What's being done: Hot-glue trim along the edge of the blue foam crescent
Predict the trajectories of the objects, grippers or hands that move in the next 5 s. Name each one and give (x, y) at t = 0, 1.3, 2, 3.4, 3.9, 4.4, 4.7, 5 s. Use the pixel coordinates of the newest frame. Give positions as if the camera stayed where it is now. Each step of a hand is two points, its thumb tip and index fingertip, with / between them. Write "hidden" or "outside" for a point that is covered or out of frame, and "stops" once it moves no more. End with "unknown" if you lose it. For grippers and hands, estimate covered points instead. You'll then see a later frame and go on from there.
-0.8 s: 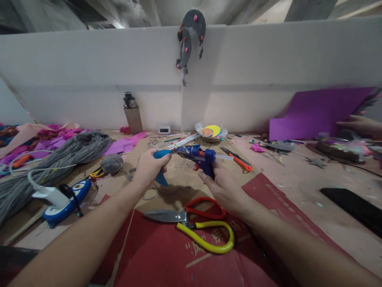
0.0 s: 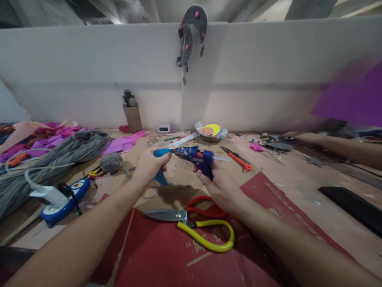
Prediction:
blue foam crescent: (159, 163) (161, 160) (153, 149) (175, 167) (175, 143) (171, 143) stops
blue hot glue gun: (199, 157) (210, 161) (219, 165) stops
gray yarn strand: (153, 191) (165, 190) (174, 184) hidden hidden hidden hidden hidden
left hand: (172, 153)/(167, 154) (173, 151)/(168, 152) (164, 147)/(160, 148) (180, 171)/(182, 171) (169, 147)/(160, 136) (183, 160)/(181, 160) (183, 160)/(181, 158) (187, 165)/(183, 159)
right hand: (199, 171)/(195, 167) (212, 157)/(218, 157) (176, 153)/(176, 155) (179, 157)/(183, 165) (190, 148)/(194, 155) (185, 153)/(190, 159) stops

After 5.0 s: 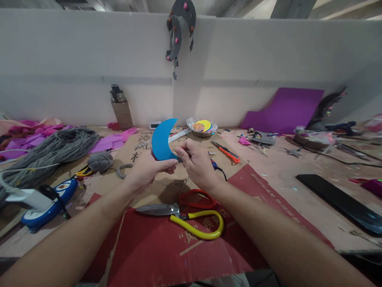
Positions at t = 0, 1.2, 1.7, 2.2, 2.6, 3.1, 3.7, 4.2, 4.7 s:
blue foam crescent: (160, 141) (141, 135) (134, 135) (136, 137) (141, 141) (144, 140) (147, 140) stops
blue hot glue gun: (213, 163) (213, 163) (198, 158) (203, 143) (189, 150) (184, 156) (185, 155) (184, 156) (199, 144)
gray yarn strand: hidden (173, 161) (169, 176) (169, 175) (168, 175) (170, 175) (172, 174) (171, 175) (170, 181)
left hand: (178, 161)/(174, 155) (161, 145)/(159, 144) (153, 143)/(150, 144) (155, 145)/(150, 146) (158, 149)/(153, 149) (161, 150)/(157, 150) (163, 150)/(161, 150) (161, 149)/(158, 151) (164, 151)/(161, 152)
right hand: (176, 148)/(181, 155) (164, 167)/(167, 170) (206, 167)/(208, 166) (198, 155)/(200, 150) (188, 163)/(188, 155) (186, 167)/(183, 155) (186, 165)/(185, 155) (186, 167)/(184, 157) (194, 154)/(195, 153)

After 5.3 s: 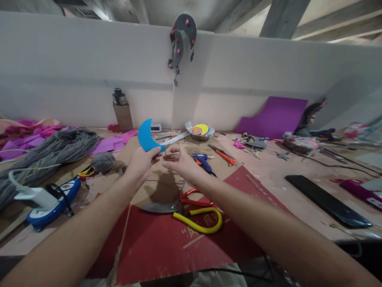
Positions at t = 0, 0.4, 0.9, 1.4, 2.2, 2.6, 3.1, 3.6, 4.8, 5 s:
blue foam crescent: (145, 137) (142, 139) (154, 141) (160, 141) (161, 161) (158, 166) (159, 165) (160, 156) (164, 158) (160, 155)
gray yarn strand: (173, 174) (175, 173) (183, 179) (189, 176) (189, 176) (189, 173) (187, 172) (186, 175) (186, 179) (188, 178)
left hand: (164, 147)/(159, 148) (160, 147)/(156, 148) (167, 153)/(165, 156) (173, 155)/(170, 157) (171, 156)/(173, 156) (160, 146)/(161, 139) (164, 145)/(164, 152) (173, 155)/(167, 161) (168, 157)/(171, 155) (170, 155)/(168, 153)
right hand: (166, 161)/(172, 152) (171, 155)/(169, 157) (173, 152)/(171, 157) (176, 150)/(175, 153) (173, 153)/(177, 156) (176, 148)/(180, 150) (176, 152)/(178, 154) (174, 152)/(175, 154) (177, 158)/(174, 158) (174, 153)/(175, 155)

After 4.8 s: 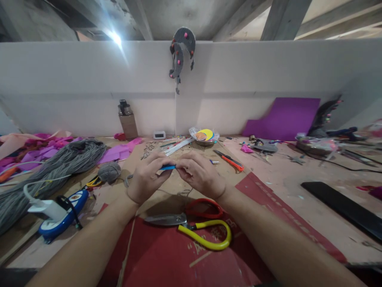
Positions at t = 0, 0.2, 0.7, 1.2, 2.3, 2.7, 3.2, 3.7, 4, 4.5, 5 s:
blue foam crescent: (167, 168) (163, 164) (161, 168) (164, 168) (163, 168) (155, 161) (154, 165) (154, 168) stops
blue hot glue gun: (213, 162) (213, 162) (213, 162) (213, 162) (213, 162) (213, 162) (201, 165) (206, 150) (202, 148) (192, 157) (190, 158)
gray yarn strand: (190, 190) (193, 188) (193, 187) (195, 186) (192, 189) (181, 175) (176, 183) stops
left hand: (171, 167)/(174, 164) (174, 164)/(172, 162) (175, 168)/(168, 169) (176, 170)/(174, 169) (175, 169)/(172, 169) (166, 159)/(164, 158) (164, 155)/(161, 157) (166, 157)/(162, 159) (165, 157)/(161, 159) (165, 159)/(162, 161) (165, 159)/(162, 162)
right hand: (180, 167)/(177, 168) (178, 162)/(179, 164) (181, 162)/(180, 165) (179, 162)/(180, 165) (178, 162)/(179, 164) (176, 163)/(179, 170) (205, 172)/(209, 171) (201, 162)/(202, 160) (194, 161)/(194, 157) (188, 169)/(186, 163) (187, 170)/(184, 162)

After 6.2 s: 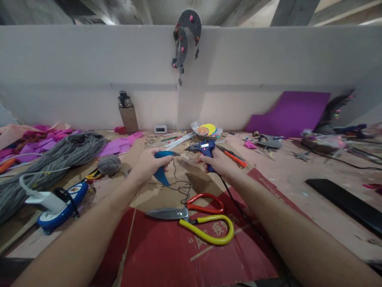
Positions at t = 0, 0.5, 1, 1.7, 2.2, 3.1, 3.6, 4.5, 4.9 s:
blue foam crescent: (159, 166) (161, 166) (164, 162) (169, 167) (170, 167) (173, 153) (171, 150) (147, 140) (140, 139)
blue hot glue gun: (205, 148) (212, 153) (221, 158) (221, 158) (221, 158) (221, 158) (221, 158) (205, 158) (205, 158)
gray yarn strand: (178, 182) (178, 180) (189, 177) (196, 180) (196, 180) (196, 179) (195, 180) (179, 177) (175, 175)
left hand: (173, 157)/(170, 159) (174, 159)/(170, 161) (177, 161)/(173, 164) (184, 169)/(178, 172) (186, 171)/(181, 171) (168, 149)/(172, 153) (184, 164)/(185, 163) (166, 149)/(164, 149) (161, 145)/(155, 148)
right hand: (198, 156)/(200, 158) (190, 158)/(196, 156) (187, 163)/(186, 162) (189, 159)/(189, 162) (187, 160)/(189, 163) (190, 162)/(192, 166) (187, 163)/(189, 167) (204, 160)/(212, 167) (209, 167)/(213, 166)

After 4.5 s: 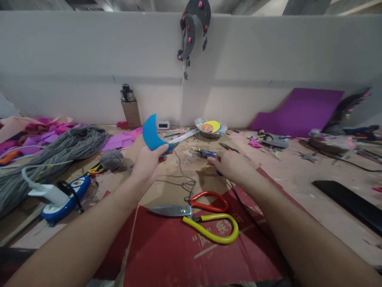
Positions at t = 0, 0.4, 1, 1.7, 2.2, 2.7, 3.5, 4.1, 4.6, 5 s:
blue hot glue gun: (209, 155) (208, 155) (212, 141) (194, 151) stops
left hand: (169, 144)/(167, 144) (164, 140)/(158, 144) (166, 145)/(160, 146) (167, 145)/(162, 146) (169, 145)/(164, 147) (167, 145)/(163, 148) (168, 146)/(164, 149) (169, 147)/(165, 150) (169, 147)/(164, 150) (166, 144)/(162, 147)
right hand: (207, 157)/(216, 164) (213, 164)/(217, 164) (205, 151)/(207, 149) (191, 163)/(188, 153) stops

